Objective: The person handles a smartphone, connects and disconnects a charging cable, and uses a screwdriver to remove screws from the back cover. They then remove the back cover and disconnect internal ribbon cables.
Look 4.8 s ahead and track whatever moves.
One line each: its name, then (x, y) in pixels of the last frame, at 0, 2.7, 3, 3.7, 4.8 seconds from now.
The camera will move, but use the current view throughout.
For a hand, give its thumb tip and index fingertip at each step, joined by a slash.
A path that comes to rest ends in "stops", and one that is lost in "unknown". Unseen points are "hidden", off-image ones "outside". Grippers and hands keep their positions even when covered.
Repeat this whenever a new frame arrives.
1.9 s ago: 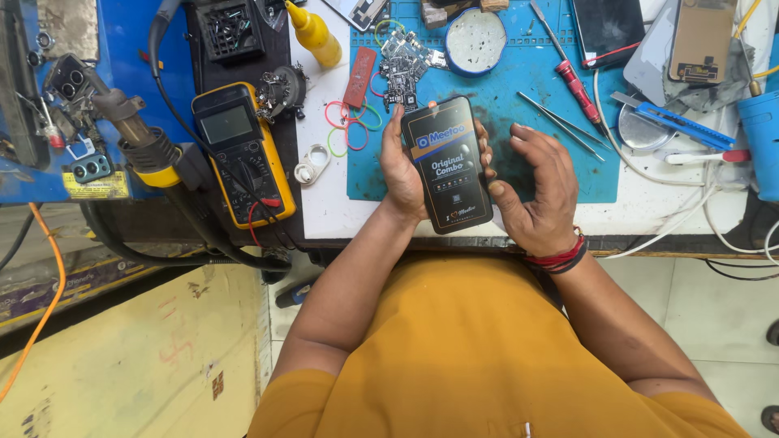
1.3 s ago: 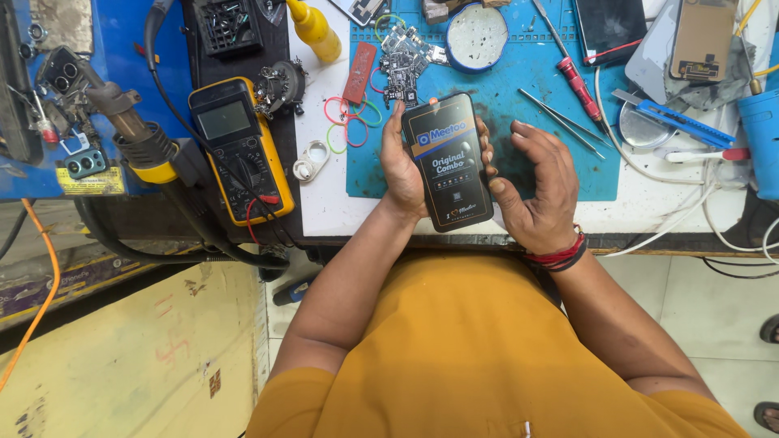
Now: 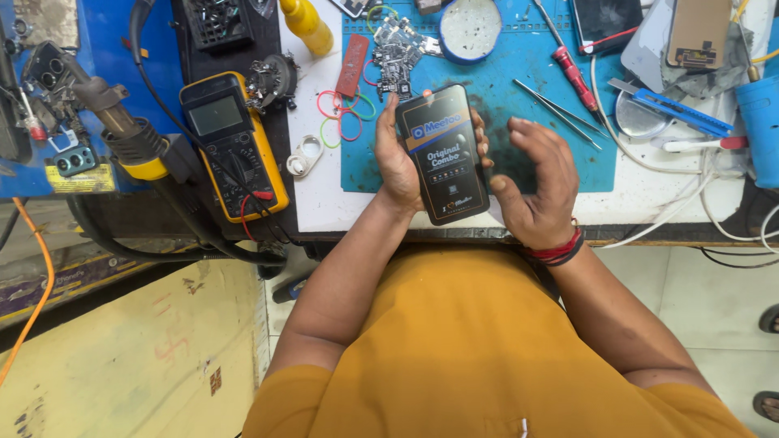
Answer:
black smartphone with printed screen film: (443, 155) (447, 158) (446, 162) (435, 140) (408, 136)
white charging cable: (663, 219) (663, 219) (663, 219) (646, 239) (601, 203)
left hand: (387, 93)/(470, 106) (378, 104)/(468, 108) (375, 104)/(470, 115) (356, 95)/(445, 85) (307, 131)/(384, 81)

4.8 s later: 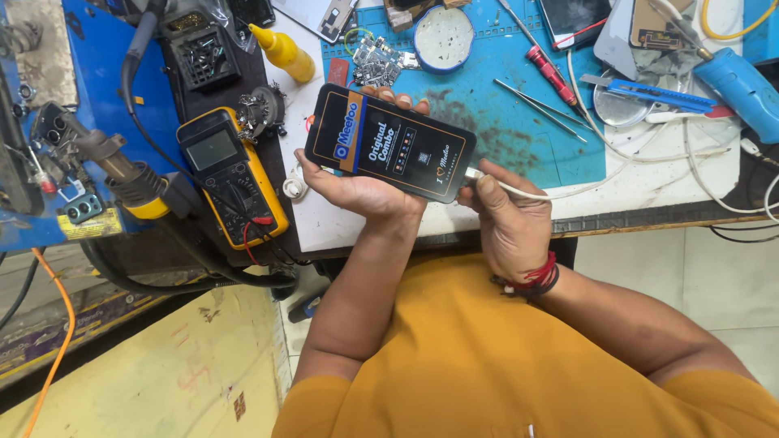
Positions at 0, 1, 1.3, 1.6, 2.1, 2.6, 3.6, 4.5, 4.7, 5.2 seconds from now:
black smartphone with printed screen film: (391, 142) (445, 151) (452, 145) (458, 138) (468, 142) (475, 143) (474, 144) (485, 136) (488, 130) (466, 112)
white charging cable: (584, 189) (611, 180) (615, 183) (617, 189) (621, 185) (625, 184) (626, 181) (616, 172) stops
left hand: (295, 146)/(362, 93) (373, 126)/(410, 100) (419, 129)/(427, 108) (440, 140)/(445, 125) (453, 142)/(459, 124) (461, 150)/(466, 129) (460, 146)/(466, 125) (436, 136)/(477, 135) (448, 144)/(469, 122) (440, 135)/(453, 121)
right hand: (490, 185)/(486, 166) (481, 190)/(472, 175) (484, 182)/(478, 171) (481, 173)/(482, 157) (488, 145)/(491, 157) (477, 145)/(471, 141) (522, 129)/(484, 149) (512, 149)/(490, 145) (516, 143)/(495, 139) (480, 179)/(480, 165)

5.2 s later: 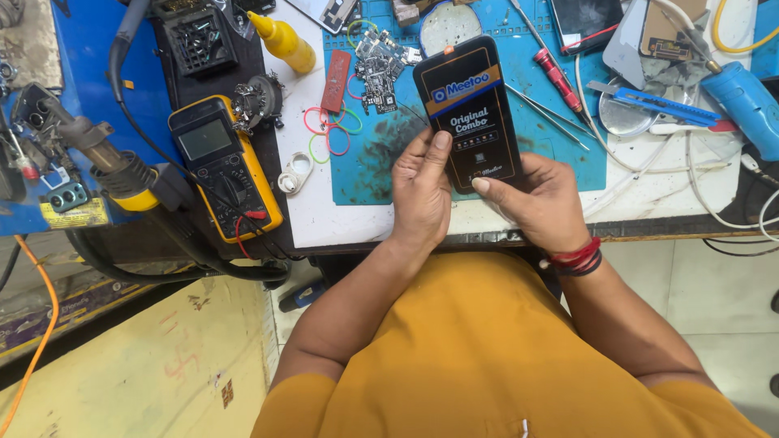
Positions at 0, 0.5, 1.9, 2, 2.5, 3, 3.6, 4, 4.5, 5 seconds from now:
black smartphone with printed screen film: (469, 114) (477, 122) (464, 128) (462, 126) (461, 121) (470, 119) (485, 114) (518, 99) (522, 106) (492, 130)
white charging cable: (621, 189) (619, 189) (619, 189) (620, 190) (619, 191) (624, 192) (626, 190) (634, 186) (642, 186) (642, 191)
left hand: (442, 137)/(455, 123) (453, 148)/(463, 128) (459, 151)/(467, 136) (454, 151)/(462, 135) (456, 148)/(462, 134) (459, 143)/(472, 134) (472, 152)/(468, 108) (487, 157)/(492, 126) (495, 176)/(495, 125) (472, 130)/(475, 90)
right hand: (481, 183)/(481, 168) (478, 186)/(480, 168) (480, 185)/(480, 180) (480, 186)/(480, 179) (483, 181)/(481, 177) (482, 182)/(481, 175) (493, 165)/(485, 150) (510, 159)/(505, 143) (517, 160)/(510, 147) (505, 179)/(493, 168)

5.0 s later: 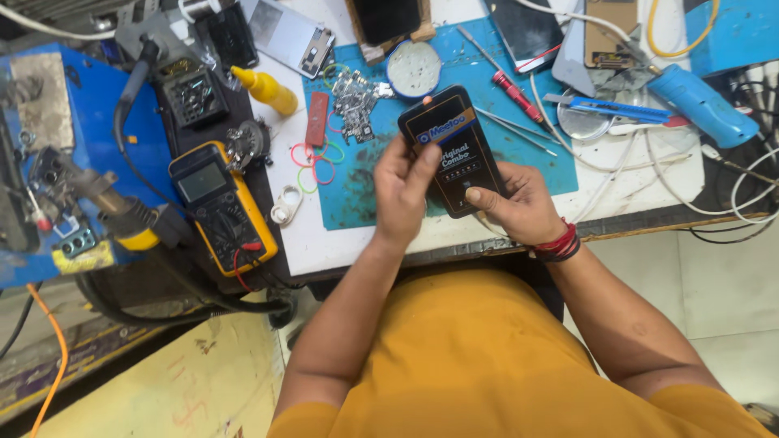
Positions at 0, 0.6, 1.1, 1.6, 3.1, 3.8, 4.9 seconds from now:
black smartphone with printed screen film: (453, 151) (448, 162) (436, 178) (433, 178) (417, 175) (421, 181) (408, 184)
white charging cable: (601, 191) (594, 191) (587, 195) stops
left hand: (433, 152)/(432, 118) (378, 136)/(431, 113) (357, 138)/(457, 131) (357, 136)/(450, 132) (343, 148)/(412, 148) (350, 146)/(411, 144) (349, 150)/(422, 153)
right hand: (472, 193)/(462, 185) (470, 202)/(463, 205) (462, 217)/(456, 220) (460, 217)/(455, 219) (453, 190)/(473, 149) (454, 192)/(470, 152) (463, 181)/(454, 159)

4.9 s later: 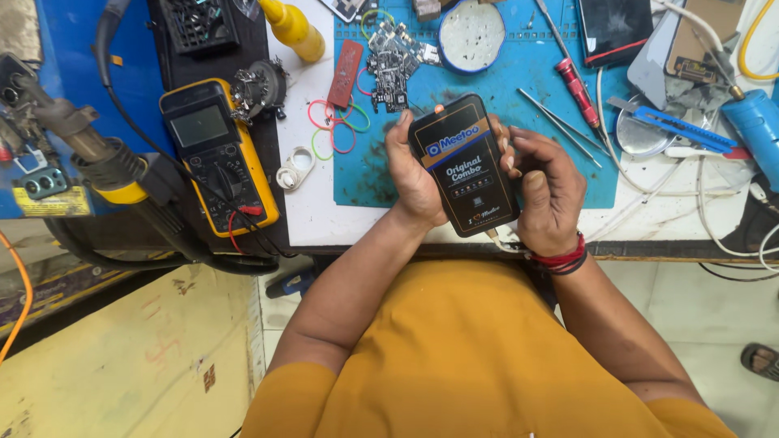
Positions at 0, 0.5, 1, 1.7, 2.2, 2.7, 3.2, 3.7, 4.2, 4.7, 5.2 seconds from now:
black smartphone with printed screen film: (464, 165) (465, 167) (467, 171) (469, 169) (469, 169) (553, 293) (549, 295) (542, 287) (531, 275) (527, 280) (546, 202)
white charging cable: (633, 204) (633, 204) (633, 204) (633, 204) (633, 204) (598, 200) (567, 196) (550, 173) (569, 164) (566, 166) (640, 174)
left hand: (398, 109)/(489, 131) (400, 112)/(492, 132) (400, 115)/(493, 134) (403, 114)/(496, 135) (400, 116)/(493, 138) (518, 345)/(576, 255) (554, 407)/(604, 297) (554, 400)/(614, 289) (564, 386)/(588, 277) (559, 386)/(574, 284) (499, 248)/(564, 184)
right hand: (534, 176)/(521, 142) (540, 177)/(519, 142) (545, 177)/(519, 142) (547, 175)/(519, 143) (548, 176)/(518, 144) (614, 169)/(533, 141) (716, 210)/(617, 169) (699, 222)/(611, 183) (582, 292)/(596, 310) (581, 317)/(583, 308) (579, 266)/(699, 180)

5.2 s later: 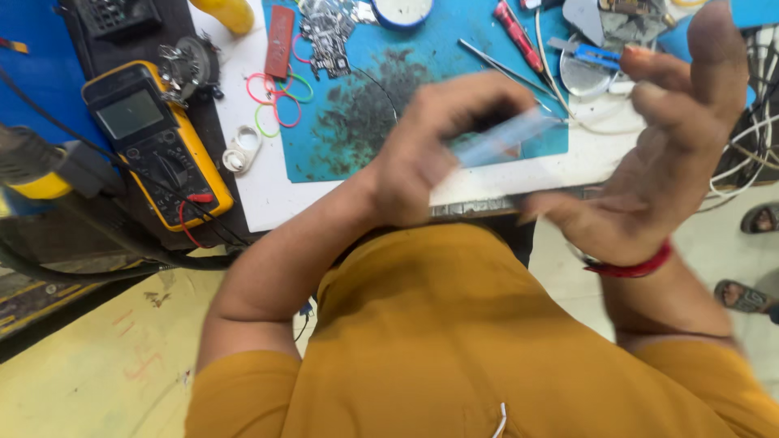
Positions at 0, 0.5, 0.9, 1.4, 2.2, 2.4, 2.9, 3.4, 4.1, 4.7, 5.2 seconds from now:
black smartphone with printed screen film: (499, 137) (393, 108) (401, 117) (400, 116) (401, 117) (401, 116) (402, 117) (402, 118) (396, 112) (437, 94) (428, 96)
white charging cable: (596, 129) (592, 166) (589, 171) (589, 174) (591, 174) (591, 173) (590, 174) (591, 175) (589, 175) (604, 177) (608, 174)
left hand: (454, 181)/(519, 125) (302, 59)/(410, 66) (320, 70)/(417, 79) (319, 73)/(417, 82) (322, 73)/(419, 86) (321, 74)/(419, 84) (322, 75)/(418, 84) (322, 76)/(420, 86) (289, 78)/(414, 56) (433, 129)/(446, 120) (440, 146)/(449, 138)
right hand: (538, 204)/(641, 100) (455, 180)/(463, 141) (443, 176)/(452, 151) (463, 161)/(458, 145) (472, 158)/(459, 145) (471, 158)/(459, 145) (471, 157)/(458, 144) (471, 158)/(460, 144) (458, 153)/(450, 145) (466, 153)/(459, 138) (458, 159)/(457, 153)

